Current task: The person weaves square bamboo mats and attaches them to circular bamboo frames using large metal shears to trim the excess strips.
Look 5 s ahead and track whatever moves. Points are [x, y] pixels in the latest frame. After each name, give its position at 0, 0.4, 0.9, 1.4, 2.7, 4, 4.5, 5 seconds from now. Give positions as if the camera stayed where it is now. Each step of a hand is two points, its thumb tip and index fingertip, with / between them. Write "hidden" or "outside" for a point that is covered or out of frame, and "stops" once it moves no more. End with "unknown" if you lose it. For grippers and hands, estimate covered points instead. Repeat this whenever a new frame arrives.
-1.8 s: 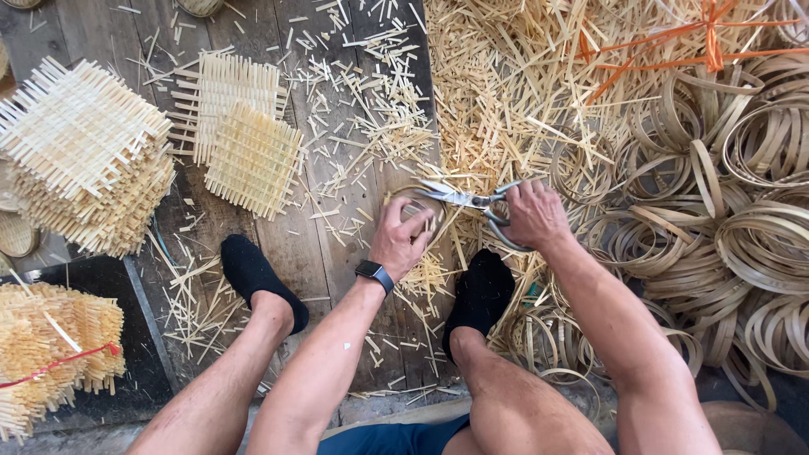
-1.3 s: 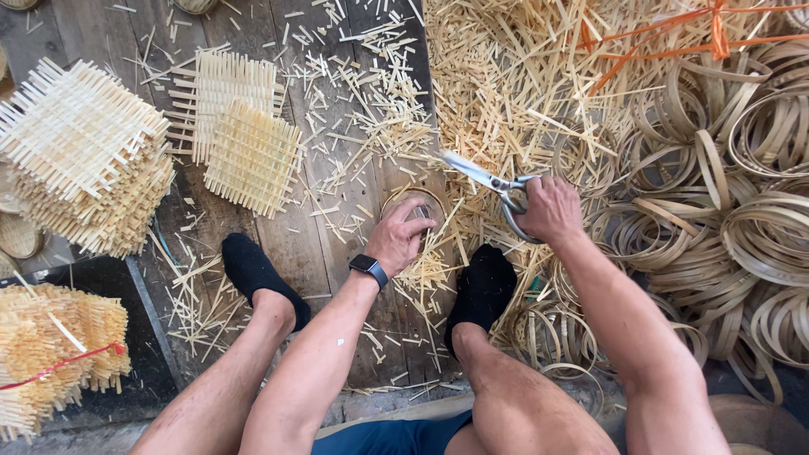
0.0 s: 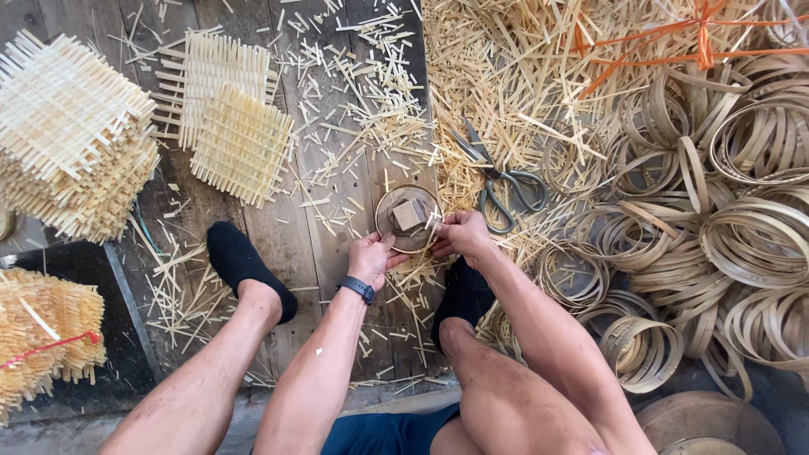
small round woven bamboo tray: [408, 220] [407, 213] [329, 183] hidden hidden hidden hidden hidden
round wooden mold with block handle: [408, 215] [426, 227] [435, 224] [413, 215] hidden hidden hidden hidden
square yellowish woven bamboo mat: [241, 145] [241, 145] [241, 145] [241, 145] [367, 190] [372, 206] [378, 204] [421, 231]
left hand: [392, 235]/[398, 232] [410, 219]/[401, 200] [293, 144]/[304, 159] [399, 202]/[410, 204] [331, 199]/[330, 196] [353, 212]/[348, 201] [356, 210]/[350, 198] [323, 198]/[309, 186]
right hand: [435, 225]/[436, 230] [415, 231]/[427, 229] [453, 219]/[445, 226] [438, 208]/[417, 211] [452, 189]/[435, 187] [417, 203]/[424, 204] [427, 201]/[431, 196] [583, 192]/[587, 187]

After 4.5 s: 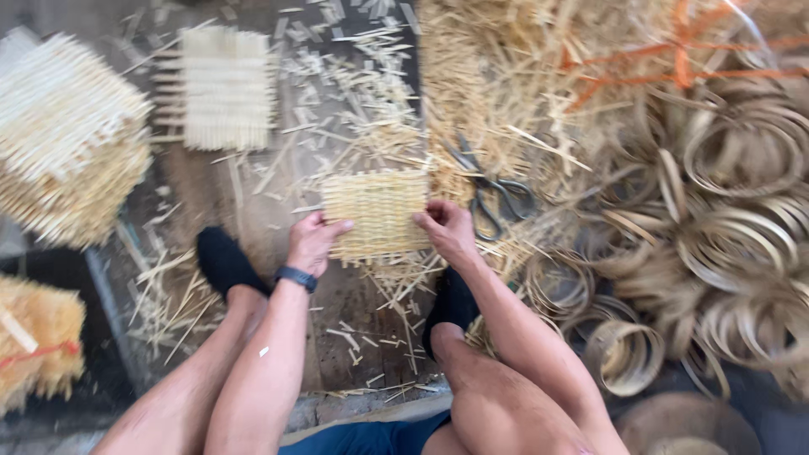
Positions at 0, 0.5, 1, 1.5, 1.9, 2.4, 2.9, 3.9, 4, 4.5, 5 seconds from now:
square yellowish woven bamboo mat: [375, 215] [413, 221] stops
thin bamboo ring frame: hidden hidden [761, 232] [583, 274] [561, 361] [528, 369] [435, 293] [451, 223] [439, 219] [410, 199] [409, 190]
left hand: [350, 223]/[343, 212] [316, 211]/[302, 200] [444, 215]/[441, 200] [556, 229]/[557, 253] [543, 255]/[553, 292] [461, 231]/[470, 308] [377, 189]/[406, 199] [405, 186]/[402, 212] [386, 183]/[396, 209] [376, 193]/[369, 184] [378, 188]/[372, 183]
right hand: [420, 215]/[423, 210] [567, 208]/[571, 202] [748, 249]/[733, 245] [658, 331]/[734, 284] [566, 315]/[567, 307] [500, 317]/[501, 315] [445, 362]/[454, 343] [503, 197]/[510, 230] [495, 198]/[488, 217] [443, 196]/[447, 185] [446, 183]/[448, 176]

